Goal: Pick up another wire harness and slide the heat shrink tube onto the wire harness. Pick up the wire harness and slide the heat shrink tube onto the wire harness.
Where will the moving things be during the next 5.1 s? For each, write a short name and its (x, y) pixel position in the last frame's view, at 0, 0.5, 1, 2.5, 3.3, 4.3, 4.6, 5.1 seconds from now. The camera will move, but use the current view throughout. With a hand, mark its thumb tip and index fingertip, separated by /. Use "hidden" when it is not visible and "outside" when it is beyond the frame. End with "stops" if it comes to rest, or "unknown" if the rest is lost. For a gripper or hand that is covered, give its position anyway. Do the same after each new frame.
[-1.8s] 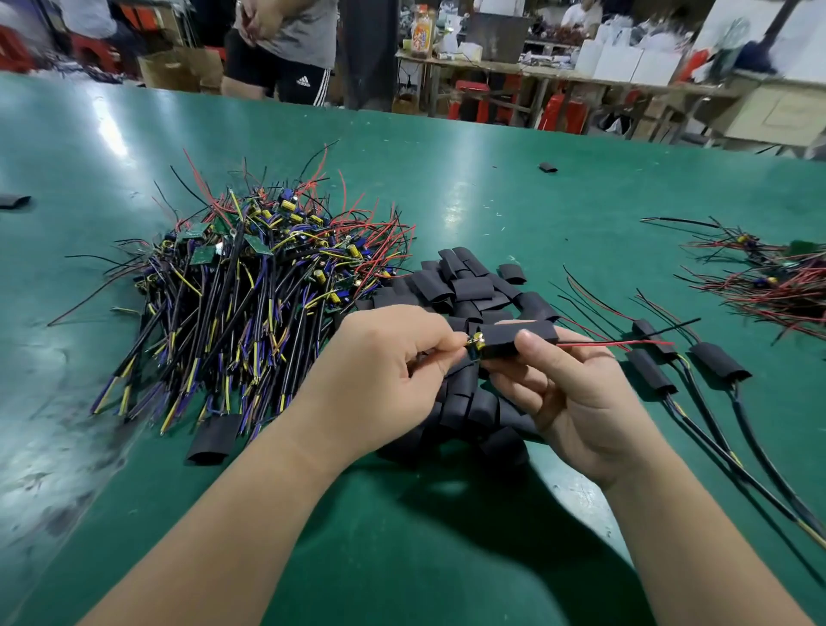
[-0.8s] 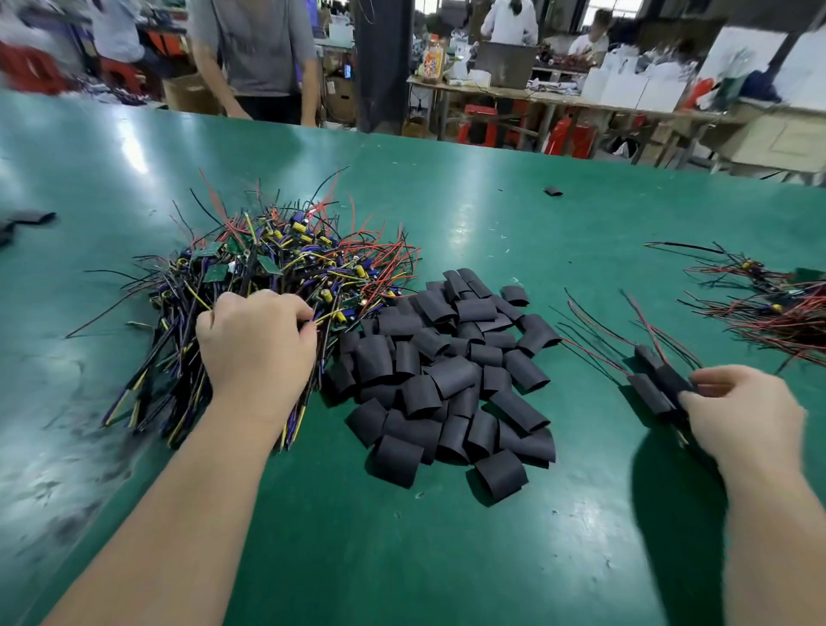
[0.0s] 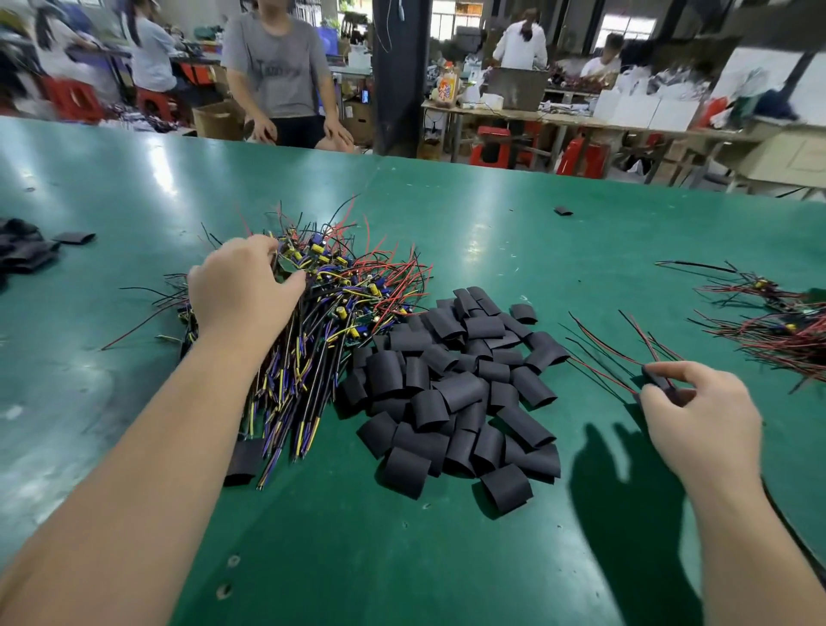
wire harness with circuit board: (663, 388) (682, 412) stops
black heat shrink tube: (659, 383) (682, 412) stops
wire harness with circuit board: (280, 262) (331, 262) (351, 261) (451, 353) (428, 356) (428, 365) (424, 366) (453, 360)
black heat shrink tube: hidden hidden hidden hidden hidden (602, 333) (598, 331) (509, 359)
left hand: (302, 268)/(274, 242) (338, 267)/(282, 207) (370, 289)/(353, 241) (438, 333)/(435, 369) (401, 349)/(403, 351) (399, 353)/(406, 351) (393, 353)/(401, 353) (427, 359)/(435, 365)
right hand: (649, 388)/(638, 365) (585, 386)/(571, 370) (391, 331)/(378, 334) (455, 327)/(471, 359) (472, 401)/(428, 378) (642, 312)/(578, 317) (612, 317)/(584, 324) (510, 363)/(517, 349)

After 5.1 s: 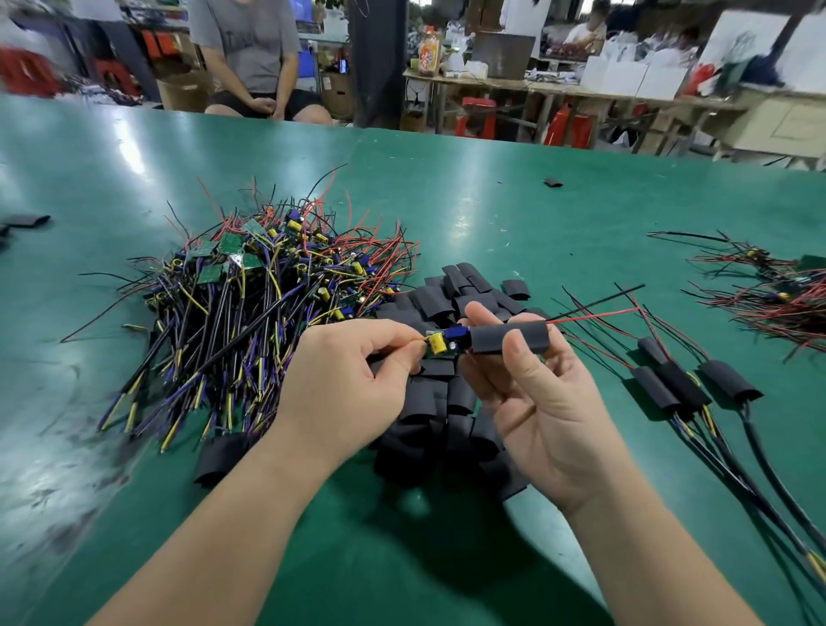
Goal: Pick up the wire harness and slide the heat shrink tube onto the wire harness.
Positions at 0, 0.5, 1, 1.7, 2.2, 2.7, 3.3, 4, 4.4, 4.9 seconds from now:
wire harness with circuit board: (447, 341) (462, 351) (456, 358) (454, 360) (465, 357) (476, 362) (509, 340) (689, 369) (693, 376) (693, 376)
black heat shrink tube: (508, 338) (526, 341) (519, 345) (496, 360) (497, 359) (489, 365) (520, 336) (688, 368) (693, 376) (693, 376)
wire harness with circuit board: hidden hidden hidden hidden hidden hidden hidden (291, 271) (456, 311) (489, 344)
left hand: (418, 340)/(427, 346) (433, 357)/(445, 369) (423, 358)/(430, 355) (425, 356)/(434, 356) (436, 348)/(445, 337) (437, 351)/(449, 345) (474, 382)/(485, 355) (287, 287)/(263, 284) (422, 318)/(430, 322) (464, 372)/(462, 337)
right hand: (511, 343)/(517, 326) (530, 351)/(518, 326) (510, 361)/(516, 332) (489, 376)/(484, 353) (491, 366)/(477, 348) (471, 393)/(476, 341) (512, 341)/(501, 332) (677, 376)/(687, 352) (475, 407)/(457, 352) (502, 357)/(503, 350)

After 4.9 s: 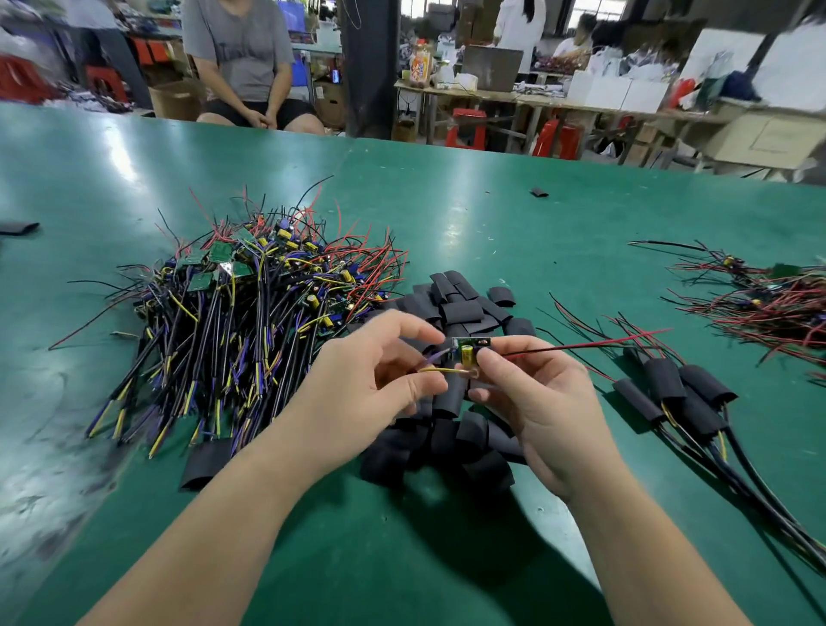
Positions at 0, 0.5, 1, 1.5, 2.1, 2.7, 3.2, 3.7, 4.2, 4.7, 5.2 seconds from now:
wire harness with circuit board: (470, 350) (449, 385) (424, 348) (399, 337) (411, 346) (422, 361) (428, 373) (454, 371) (445, 373) (450, 377) (473, 353)
black heat shrink tube: hidden hidden hidden hidden (582, 321) (589, 317) (593, 326) (503, 351) (492, 361) (473, 374) (485, 353)
left hand: (445, 377)/(443, 343) (429, 385)/(419, 383) (404, 359)/(412, 350) (379, 343)/(387, 340) (382, 358)/(394, 350) (394, 371)/(400, 361) (400, 377)/(408, 369) (426, 381)/(435, 390) (417, 376)/(424, 389) (423, 382)/(428, 397) (423, 347)/(440, 316)
right hand: (482, 362)/(483, 355) (457, 388)/(463, 384) (439, 379)/(437, 353) (434, 349)/(435, 318) (619, 309)/(574, 311) (623, 307)/(591, 312) (626, 306)/(581, 316) (506, 349)/(495, 339) (490, 373)/(488, 350) (470, 396)/(467, 363) (494, 356)/(472, 350)

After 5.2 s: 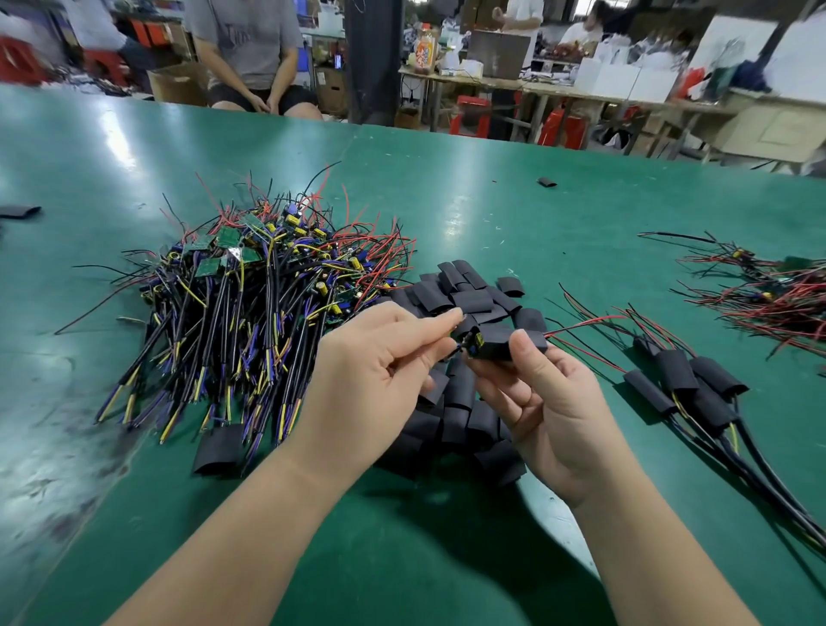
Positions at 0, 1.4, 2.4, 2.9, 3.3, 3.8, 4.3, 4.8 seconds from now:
wire harness with circuit board: (493, 341) (637, 350) (632, 354) stops
black heat shrink tube: (506, 341) (635, 347) (632, 353) stops
wire harness with circuit board: hidden hidden (297, 207) (487, 319) (477, 355) (452, 332) (393, 290) (393, 299)
left hand: (440, 335)/(458, 303) (311, 322)/(291, 281) (313, 268)/(324, 262) (410, 357)/(426, 370) (437, 349)/(453, 326) (409, 358)/(414, 358) (375, 305)/(368, 313) (373, 308)/(370, 319)
right hand: (514, 343)/(490, 338) (625, 356)/(635, 351) (561, 342)/(545, 336) (506, 330)/(494, 298) (485, 331)/(499, 355) (467, 355)/(465, 331) (436, 307)/(409, 298) (390, 325)/(393, 306)

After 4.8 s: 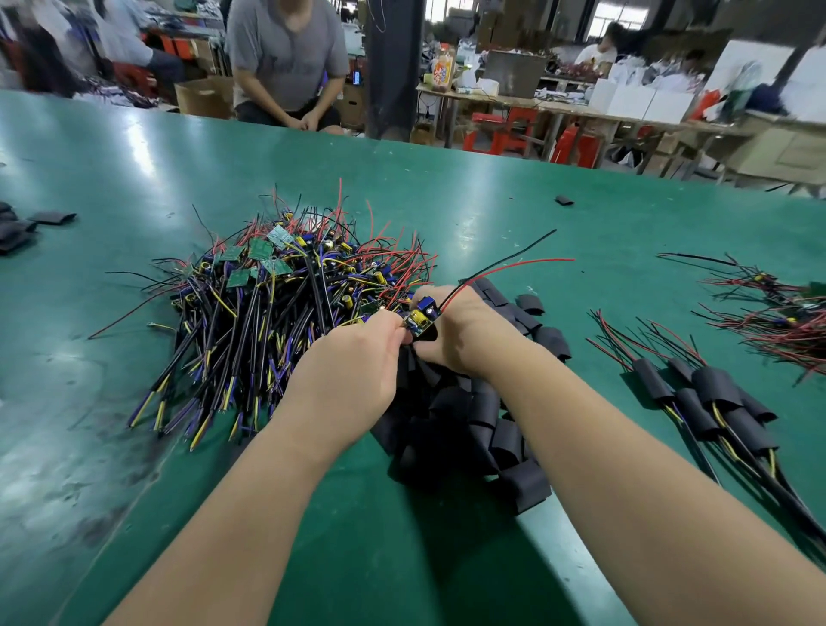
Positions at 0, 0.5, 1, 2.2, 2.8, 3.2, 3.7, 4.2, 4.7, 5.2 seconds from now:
wire harness with circuit board: (421, 316) (443, 328) (477, 356) (502, 376) (502, 385) (500, 374) (511, 361) (602, 355) (654, 392) hidden
black heat shrink tube: hidden (652, 306) (659, 313) (559, 358) (530, 376) (510, 372) (515, 355) (601, 348) (649, 388) hidden
left hand: (402, 324)/(397, 335) (421, 336)/(425, 347) (453, 365)/(450, 369) (473, 380)/(483, 399) (469, 391)/(474, 406) (470, 380)/(480, 362) (487, 383)/(497, 336) (387, 309)/(376, 287) (340, 328)/(313, 298) (309, 277)/(317, 257)
right hand: (413, 341)/(416, 322) (677, 310)/(650, 298) (681, 313)/(655, 305) (565, 368)/(544, 326) (525, 389)/(514, 363) (496, 379)/(489, 366) (517, 369)/(510, 353) (602, 354)/(590, 341) (669, 406)/(646, 397) (590, 385)/(571, 371)

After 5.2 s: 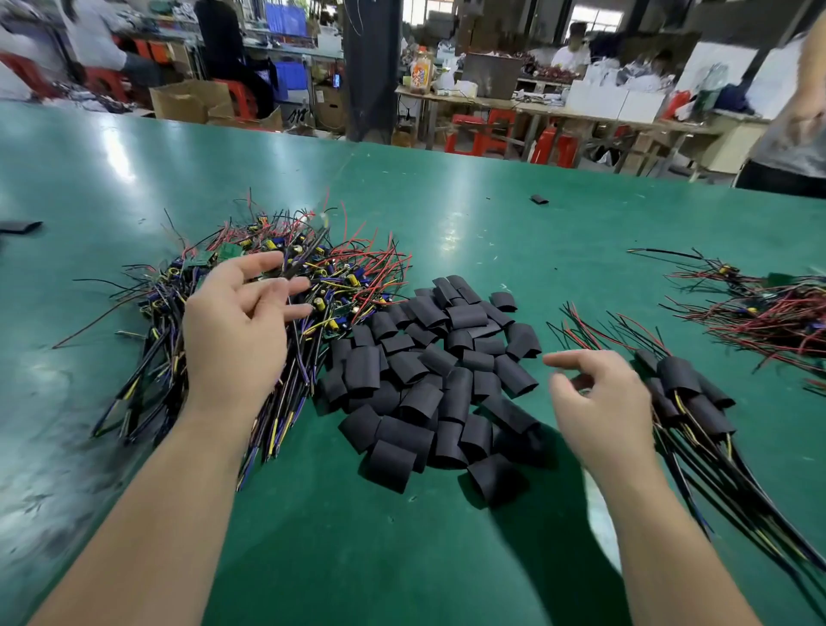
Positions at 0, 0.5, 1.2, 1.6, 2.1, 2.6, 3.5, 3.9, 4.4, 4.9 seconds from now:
wire harness with circuit board: (310, 243) (540, 320) (478, 352) (470, 369) (407, 343) (410, 365) (424, 399) (418, 399) (441, 375) (451, 353)
black heat shrink tube: hidden hidden hidden hidden (470, 313) (505, 294) (583, 305) (584, 306) (508, 347) (501, 352)
left hand: (275, 279)/(283, 259) (381, 342)/(414, 338) (437, 347)/(457, 336) (450, 378)/(443, 377) (393, 352)/(391, 355) (390, 368)/(391, 371) (410, 386)/(416, 385) (408, 387)/(405, 389) (417, 379)/(416, 379) (422, 350)/(434, 349)
right hand: (556, 377)/(538, 364) (542, 336)/(548, 304) (490, 356)/(487, 352) (477, 371)/(474, 370) (489, 318)/(461, 294) (488, 309)/(496, 292) (602, 296)/(544, 293) (589, 303)/(551, 287) (505, 358)/(502, 326) (495, 367)/(499, 337)

